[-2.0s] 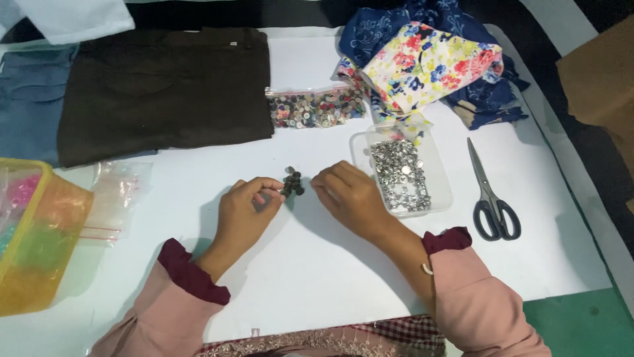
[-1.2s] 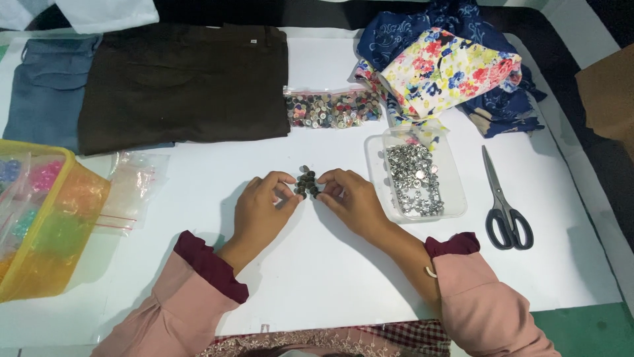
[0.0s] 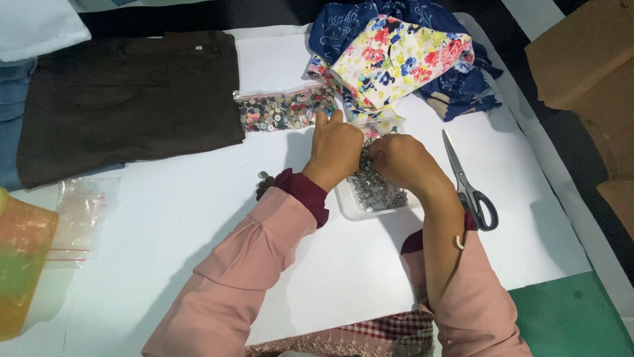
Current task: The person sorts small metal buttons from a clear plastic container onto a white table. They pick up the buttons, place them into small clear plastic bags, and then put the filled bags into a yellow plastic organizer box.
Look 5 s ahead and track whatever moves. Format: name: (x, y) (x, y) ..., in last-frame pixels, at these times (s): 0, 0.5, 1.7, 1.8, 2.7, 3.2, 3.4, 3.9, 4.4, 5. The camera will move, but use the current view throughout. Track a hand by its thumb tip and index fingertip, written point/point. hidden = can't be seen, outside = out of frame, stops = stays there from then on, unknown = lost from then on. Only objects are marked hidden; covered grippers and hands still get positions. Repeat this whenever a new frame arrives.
left hand: (348, 152)/(350, 157) (353, 151)/(356, 148) (358, 169)/(355, 168) (357, 162)/(356, 164) (362, 153)/(367, 152) (354, 150)/(362, 153) (352, 150)/(360, 148) (360, 141)/(363, 136) (364, 145)/(370, 137) (359, 146)/(365, 138)
right hand: (380, 163)/(369, 155) (388, 141)/(375, 137) (381, 170)/(376, 160) (386, 164)/(380, 158) (392, 161)/(388, 157) (384, 151)/(381, 147) (374, 160)/(373, 156) (382, 139)/(378, 136) (390, 152)/(388, 149) (390, 153)/(386, 147)

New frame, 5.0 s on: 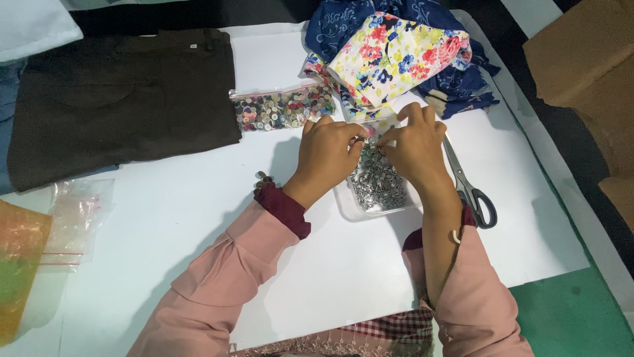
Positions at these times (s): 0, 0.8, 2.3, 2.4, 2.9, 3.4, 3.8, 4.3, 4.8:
dark round metal button: hidden (379, 124) (277, 196) (276, 197) (274, 202) stops
left hand: (357, 143)/(363, 135) (309, 161)/(315, 154) (251, 211)/(255, 202) (252, 211)/(255, 203) (255, 210)/(254, 202) (253, 208)/(255, 201) (251, 207)/(254, 199) (191, 211)/(183, 198) (70, 273)/(56, 260)
right hand: (388, 150)/(384, 145) (376, 128)/(387, 126) (284, 194)/(275, 193) (283, 195)/(274, 194) (279, 201)/(270, 195) (280, 199)/(273, 191) (282, 196)/(276, 191) (262, 205)/(261, 210) (155, 288)/(153, 287)

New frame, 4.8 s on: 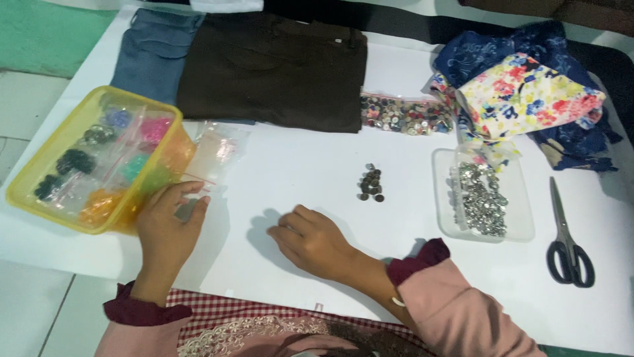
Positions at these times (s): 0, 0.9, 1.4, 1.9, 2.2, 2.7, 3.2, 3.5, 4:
small clear zip bag: (201, 173) (201, 184) (201, 194) (230, 195) (270, 188) (331, 152) (344, 162) (344, 164) (344, 168)
left hand: (206, 199)/(201, 185) (201, 204)/(188, 165) (201, 198)/(197, 172) (224, 195)/(223, 191) (269, 181)/(262, 184) (337, 143)/(327, 152) (360, 178)/(358, 138) (350, 173)/(349, 141) (351, 178)/(349, 148)
right hand: (276, 235)/(275, 233) (212, 180)/(206, 176) (214, 183)/(208, 184) (234, 190)/(224, 178) (289, 184)/(288, 170) (346, 148)/(334, 142) (356, 169)/(354, 162) (356, 159)/(354, 152) (370, 166)/(366, 161)

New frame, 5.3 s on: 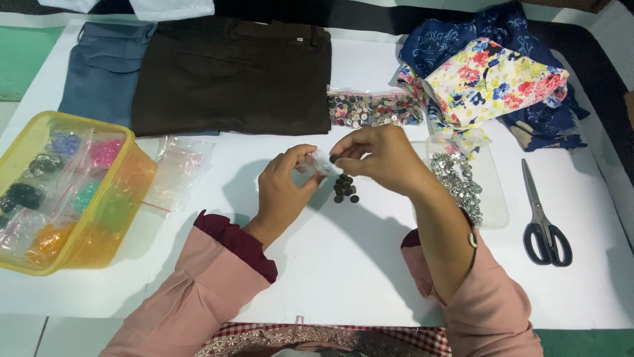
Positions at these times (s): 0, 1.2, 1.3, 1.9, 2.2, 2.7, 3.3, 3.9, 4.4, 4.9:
dark round metal button: (334, 159) (317, 161) (316, 162) (311, 158) hidden hidden hidden hidden hidden hidden
left hand: (321, 175)/(314, 151) (323, 172)/(317, 148) (324, 172)/(317, 148) (325, 163)/(301, 163) (311, 162)/(301, 179) (330, 184)/(319, 139) (331, 178)/(317, 144) stops
right hand: (341, 165)/(337, 154) (313, 166)/(319, 155) (316, 165)/(319, 156) (323, 156)/(318, 144) (331, 160)/(323, 147) (332, 157)/(323, 149) (332, 153)/(323, 145) (351, 176)/(340, 171) (341, 146)/(338, 136) (323, 155)/(321, 150)

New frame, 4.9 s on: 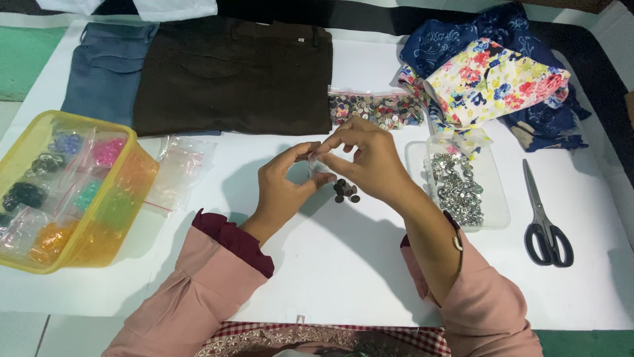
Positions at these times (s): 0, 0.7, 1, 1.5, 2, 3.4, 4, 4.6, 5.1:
left hand: (337, 175)/(317, 146) (331, 175)/(316, 146) (330, 176)/(316, 146) (332, 175)/(317, 146) (335, 175)/(318, 146) (333, 177)/(317, 146) (338, 177)/(321, 147) (330, 172)/(318, 145) (305, 149)/(308, 130)
right hand: (324, 154)/(322, 149) (341, 185)/(334, 175) (341, 182)/(336, 172) (342, 189)/(333, 175) (321, 152)/(321, 141) (356, 163)/(349, 156) (321, 155)/(320, 144) (355, 169)/(346, 163) (359, 200)/(352, 188)

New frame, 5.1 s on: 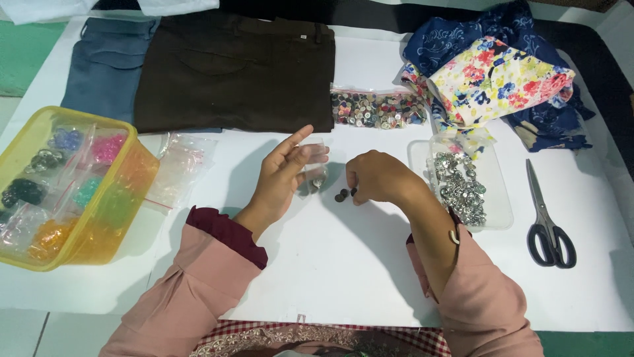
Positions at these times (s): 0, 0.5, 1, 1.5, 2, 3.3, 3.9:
small clear zip bag: (313, 173) (312, 174) (316, 181) (287, 199) (188, 234) (54, 174) hidden
left hand: (307, 146)/(310, 127) (308, 152)/(316, 140) (306, 151)/(321, 141) (280, 166)/(298, 160) (197, 223)/(216, 221) (56, 179)/(49, 172) (188, 135)/(186, 123)
right hand: (361, 198)/(353, 186) (359, 197)/(351, 190) (320, 165)/(326, 153) (292, 159)/(295, 165) (167, 188)/(171, 193) (91, 176)/(85, 174) (163, 217)/(159, 202)

